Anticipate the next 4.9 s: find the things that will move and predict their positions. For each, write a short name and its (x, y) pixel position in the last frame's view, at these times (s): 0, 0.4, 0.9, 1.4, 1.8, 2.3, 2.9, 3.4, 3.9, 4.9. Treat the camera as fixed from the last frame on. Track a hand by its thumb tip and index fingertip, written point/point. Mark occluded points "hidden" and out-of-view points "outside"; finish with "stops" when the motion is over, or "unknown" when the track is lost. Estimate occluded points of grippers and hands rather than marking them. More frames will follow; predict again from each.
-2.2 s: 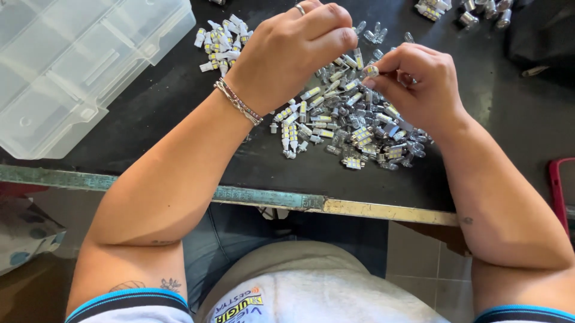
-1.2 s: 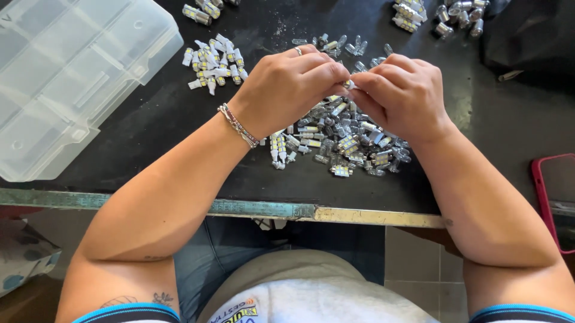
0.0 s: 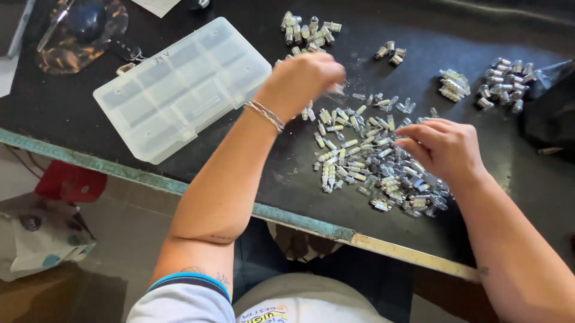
LED bulb with metal base: (337, 88) (294, 61) (291, 60) (283, 68) stops
small yellow LED bulb: hidden hidden hidden hidden hidden hidden hidden hidden (384, 135) (441, 104)
left hand: (331, 88)/(329, 85) (278, 91)/(294, 93) (274, 87)/(292, 87) (317, 136)/(335, 119) (333, 133)/(345, 126) (311, 130)/(332, 119) (331, 122)/(341, 132) (323, 111)/(330, 119) (380, 128)/(372, 126) (376, 118)/(362, 121)
right hand: (397, 139)/(400, 136) (398, 135)/(401, 139) (403, 130)/(410, 140) (406, 126)/(415, 138) (402, 128)/(411, 137) (404, 126)/(413, 134) (400, 129)/(407, 135) (401, 128)/(408, 136) (389, 140)/(387, 119) (447, 104)/(453, 99)

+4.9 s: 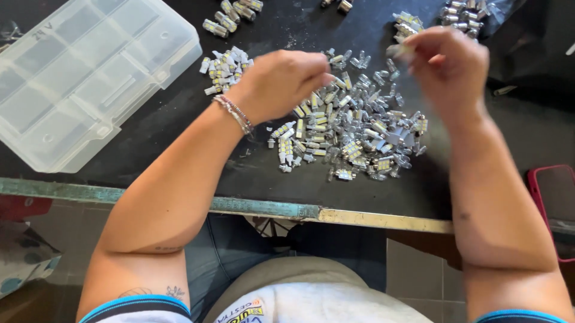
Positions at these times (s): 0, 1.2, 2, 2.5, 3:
small yellow LED bulb: (398, 50) hidden (459, 83) stops
small yellow LED bulb: hidden hidden (352, 102) (341, 92) (346, 101)
left hand: (330, 77)/(315, 81) (330, 83)/(345, 79) (346, 100)/(359, 86) (332, 92)/(337, 79) (342, 104)/(336, 95)
right hand: (404, 49)/(410, 44) (398, 61)/(406, 63) (354, 102)/(360, 108) (364, 91)/(355, 93) (357, 96)/(377, 110)

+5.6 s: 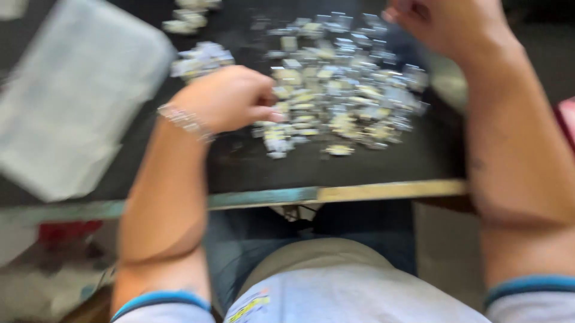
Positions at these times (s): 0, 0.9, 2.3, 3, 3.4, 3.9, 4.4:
long white wedge LED bulb: hidden hidden (323, 86) (321, 68) outside outside outside
left hand: (278, 119)/(260, 110) (262, 128)/(263, 110) (318, 95)/(322, 83) (322, 74)/(319, 65) (316, 76)/(327, 41) (278, 56)/(283, 47) (293, 130)/(297, 107)
right hand: (392, 16)/(417, 20) (351, 60)/(359, 63) (332, 85)/(332, 78) (329, 67)/(331, 63) outside outside outside

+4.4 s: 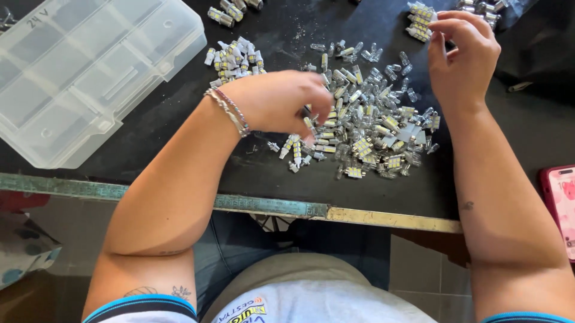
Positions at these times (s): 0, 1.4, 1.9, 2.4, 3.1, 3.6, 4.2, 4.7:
long white wedge LED bulb: (287, 146) (305, 135) (349, 104) (363, 82) (377, 79) (374, 99) (371, 99) (355, 91)
left hand: (309, 144)/(317, 123) (290, 132)/(297, 123) (348, 92)/(343, 90) (372, 89)/(370, 83) (367, 85)/(368, 86) (369, 95)/(369, 101) (365, 104)/(357, 109) (350, 96)/(341, 93)
right hand: (439, 32)/(429, 29) (344, 113)/(344, 103) (358, 99)/(360, 94) (374, 94)/(373, 93) (384, 85)/(378, 103) (382, 85)/(385, 101) (380, 80)/(388, 103) (361, 88)/(364, 86)

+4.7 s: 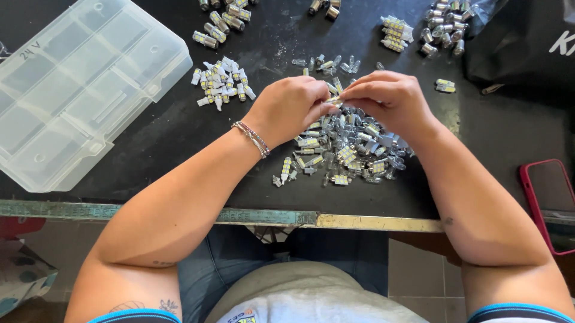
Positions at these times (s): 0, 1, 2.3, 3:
long white wedge LED bulb: (335, 101) (401, 37) stops
long white wedge LED bulb: (286, 169) (286, 169) (333, 109) (333, 106)
left hand: (332, 106)/(323, 103) (289, 128)/(295, 123) (333, 89)/(318, 96) (332, 80)/(292, 101)
right hand: (341, 98)/(343, 96) (401, 48)/(400, 43) (341, 94)/(344, 90) (334, 116)/(345, 113)

